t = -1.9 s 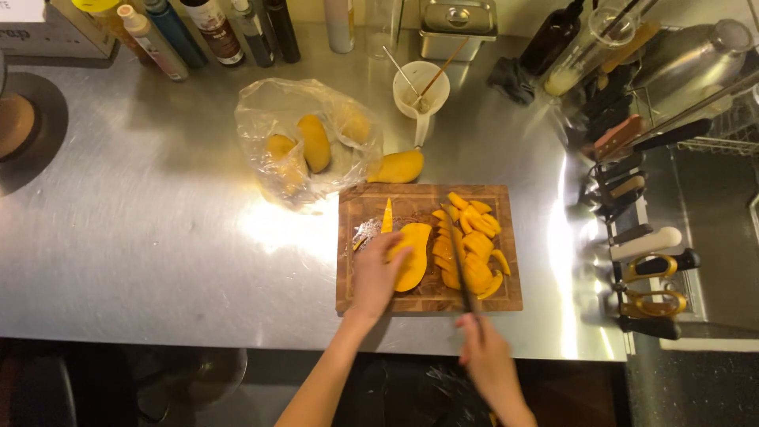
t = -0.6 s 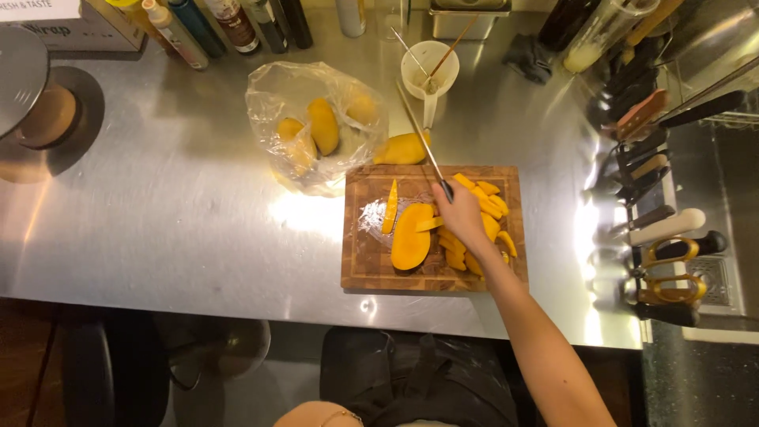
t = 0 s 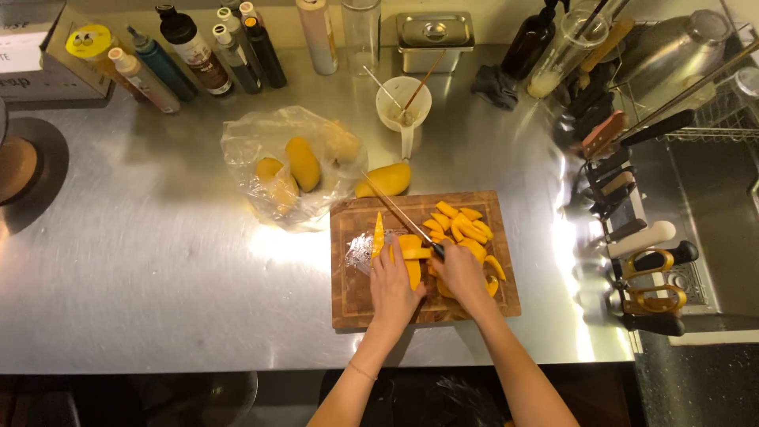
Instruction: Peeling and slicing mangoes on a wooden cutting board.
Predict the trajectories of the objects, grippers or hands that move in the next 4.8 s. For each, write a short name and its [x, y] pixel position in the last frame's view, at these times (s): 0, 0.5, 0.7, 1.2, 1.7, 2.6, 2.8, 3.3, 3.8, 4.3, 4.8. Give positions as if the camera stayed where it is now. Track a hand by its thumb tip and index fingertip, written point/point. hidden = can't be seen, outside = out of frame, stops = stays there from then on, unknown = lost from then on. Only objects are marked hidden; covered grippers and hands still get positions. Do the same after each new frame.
long serrated knife with black handle: [415, 229] [481, 214] [510, 226] [511, 240] [486, 229] [478, 308] [424, 320] outside outside outside outside
mango half: [407, 261] [407, 261] [407, 261] [407, 261] [407, 261] [414, 271] [456, 295] outside outside outside outside
small pale mango slice: [416, 253] [431, 252] [436, 252] [452, 252] stops
left hand: [422, 288]/[392, 236] [411, 269]/[413, 252] [411, 267]/[411, 259] [438, 249]/[430, 233] unknown
right hand: [432, 262]/[442, 247] [482, 261]/[488, 260] [502, 268]/[505, 265] [506, 273]/[502, 272] [493, 268]/[484, 271] [494, 340]/[482, 317] [477, 403]/[496, 362] outside outside outside outside

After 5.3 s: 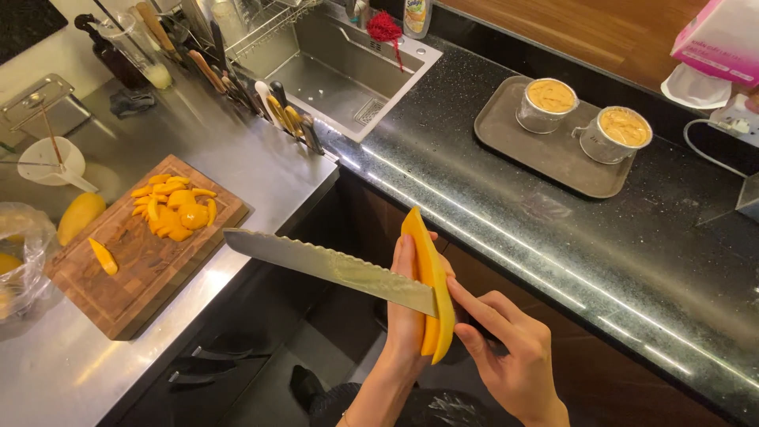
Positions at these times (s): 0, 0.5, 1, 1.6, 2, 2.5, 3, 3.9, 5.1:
long serrated knife with black handle: [362, 276] [364, 271] [378, 253] [405, 228] [443, 218] [441, 274] [331, 315] [328, 306] [322, 296]
mango half: [428, 285] [440, 298] [446, 306] [451, 323] [397, 311] [353, 310] [371, 288] [378, 283] [383, 289]
strip of mango peel: hidden hidden hidden [464, 312] [483, 281] [421, 295] hidden hidden hidden
left hand: [400, 241]/[432, 236] [415, 250]/[445, 255] [429, 259]/[461, 284] [447, 272]/[471, 288] [382, 273]/[415, 292] [339, 280]/[365, 277] [352, 261]/[365, 258] [363, 257]/[377, 247] [355, 256]/[383, 236]
right hand: [454, 321]/[456, 280] [461, 321]/[462, 273] [471, 308]/[472, 263] [479, 285]/[482, 245] [491, 273]/[486, 244] [464, 302]/[463, 274] [397, 346]/[390, 308] [399, 340]/[393, 304] [409, 332]/[400, 292]

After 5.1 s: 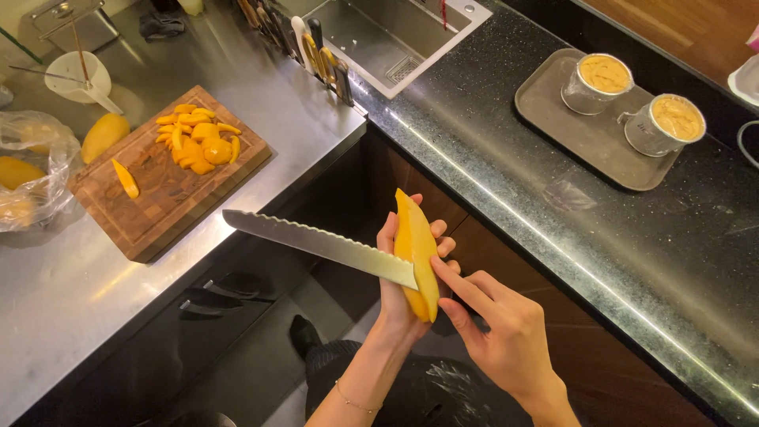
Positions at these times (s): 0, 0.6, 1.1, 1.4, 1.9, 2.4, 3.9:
long serrated knife with black handle: [353, 254] [356, 252] [356, 243] [360, 240] [367, 226] [374, 220] [457, 203]
mango half: [415, 255] [417, 259] [417, 261] [421, 264] [423, 264] [427, 269] [427, 289]
left hand: [391, 217]/[421, 200] [398, 223]/[423, 202] [393, 226]/[430, 205] [396, 226]/[439, 207] [397, 228]/[442, 207] [405, 230]/[457, 209] [430, 264]/[463, 253]
right hand: [440, 303]/[437, 261] [442, 296]/[437, 252] [442, 288]/[437, 244] [446, 284]/[440, 237] [449, 277]/[446, 229] [458, 269]/[455, 222] [506, 259]/[513, 238]

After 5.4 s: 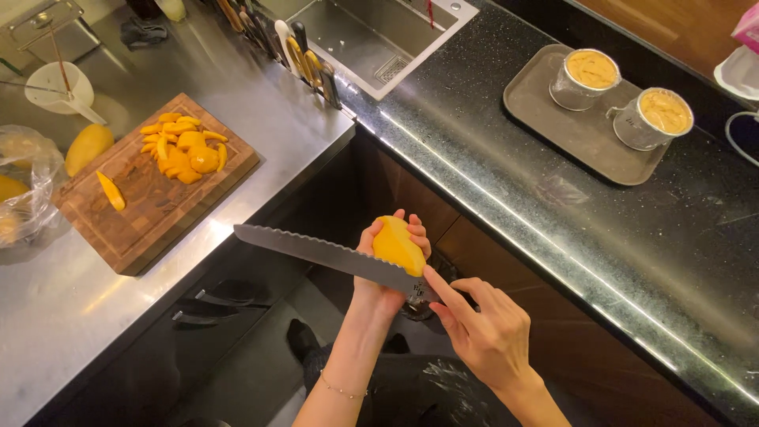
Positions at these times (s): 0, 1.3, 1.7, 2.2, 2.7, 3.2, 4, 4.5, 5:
long serrated knife with black handle: [358, 263] [348, 277] [353, 269] [361, 248] [369, 235] [377, 228] [398, 216] [420, 210] [450, 223]
mango half: [398, 247] [404, 251] [410, 251] [417, 254] [423, 263] [429, 272] [435, 290] [418, 301] [373, 248]
strip of mango peel: hidden hidden hidden hidden hidden hidden [456, 292] [452, 286] [419, 262]
left hand: [382, 220]/[400, 213] [389, 213]/[418, 200] [394, 211]/[423, 199] [390, 211]/[428, 199] [399, 217]/[440, 207] [412, 227]/[451, 217] [432, 247]/[464, 257] [433, 267]/[453, 281] [358, 217]/[377, 210]
right hand: [432, 303]/[430, 271] [436, 314]/[429, 267] [443, 311]/[436, 265] [447, 294]/[442, 248] [452, 283]/[449, 235] [458, 276]/[455, 229] [473, 262]/[469, 230] [479, 254]/[480, 236] [468, 255]/[473, 234]

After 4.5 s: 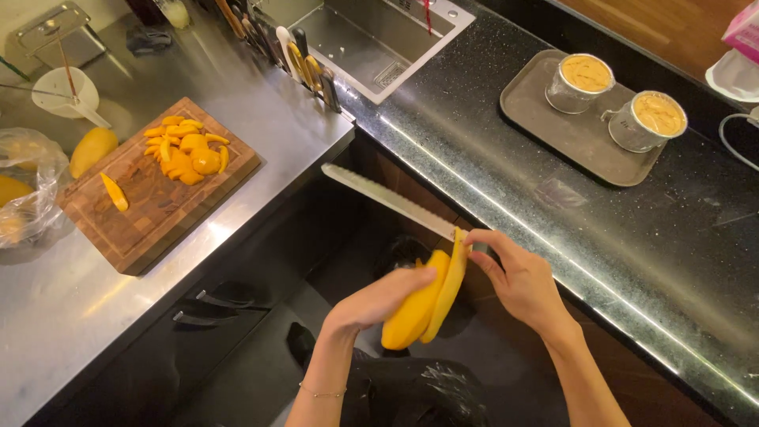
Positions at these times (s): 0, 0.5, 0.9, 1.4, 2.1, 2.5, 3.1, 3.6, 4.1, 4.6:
long serrated knife with black handle: [415, 212] [446, 226] [346, 280] [342, 271] [350, 267] [360, 245] [359, 231] [370, 224] [387, 214] [431, 236]
mango half: [414, 302] [370, 251] [385, 242] [386, 243] [393, 245] [398, 254] [398, 262] [396, 275] [398, 282] [312, 242]
strip of mango peel: [447, 287] [416, 264] hidden hidden hidden hidden hidden hidden hidden hidden
strip of mango peel: hidden hidden hidden hidden hidden hidden hidden hidden [428, 284] [416, 243]
left hand: [428, 269]/[449, 283] [355, 220]/[373, 214] [377, 212]/[393, 204] [379, 213]/[393, 205] [379, 208]/[396, 194] [388, 212]/[408, 198] [385, 216]/[413, 209] [396, 224]/[423, 223] [412, 237]/[434, 254] [299, 227]/[318, 231]
right hand: [474, 255]/[474, 237] [464, 257]/[469, 237] [416, 301]/[409, 260] [418, 297]/[408, 262] [428, 300]/[417, 258] [434, 285]/[426, 248] [432, 277]/[427, 238] [438, 270]/[433, 227] [448, 263]/[447, 241] [449, 262]/[449, 238]

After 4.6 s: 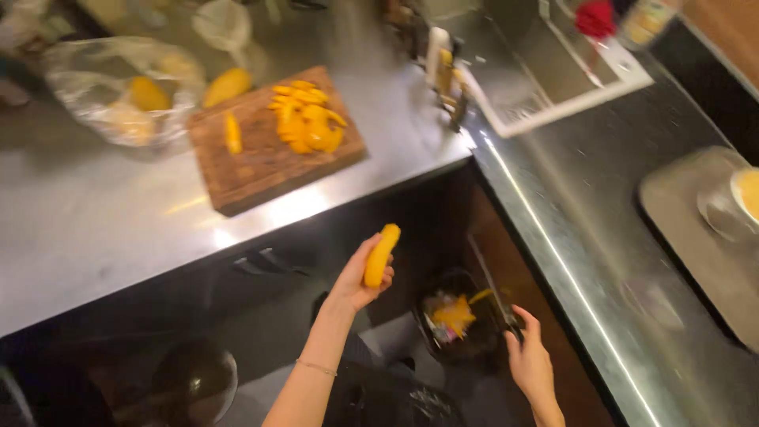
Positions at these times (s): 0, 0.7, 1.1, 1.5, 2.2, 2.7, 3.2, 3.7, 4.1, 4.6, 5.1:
long serrated knife with black handle: [498, 297] [235, 187] [272, 157] [269, 166] [267, 171] [264, 176] [255, 175] [259, 177] [251, 177] [258, 182] [248, 180]
mango half: [381, 255] [165, 164] [236, 146] [228, 146] [222, 147] [225, 148] [219, 146] stops
long pointed mango sliver: [232, 133] [232, 133] [247, 123] stops
left hand: [374, 236]/[390, 246] [166, 153]/[172, 157] [244, 151]/[236, 137] [231, 162]/[227, 140] [225, 164]/[220, 144] [222, 174]/[221, 143] [219, 168]/[213, 144] [220, 170]/[213, 147] [215, 166]/[208, 147] stops
right hand: [507, 332]/[517, 307] [242, 209]/[252, 219] [277, 187]/[287, 192] [280, 188]/[293, 196] [278, 194]/[295, 203] [277, 200]/[293, 207] [268, 200]/[286, 209] [270, 200]/[288, 207] [264, 202]/[282, 211] [270, 206]/[287, 214] [262, 206]/[280, 214]

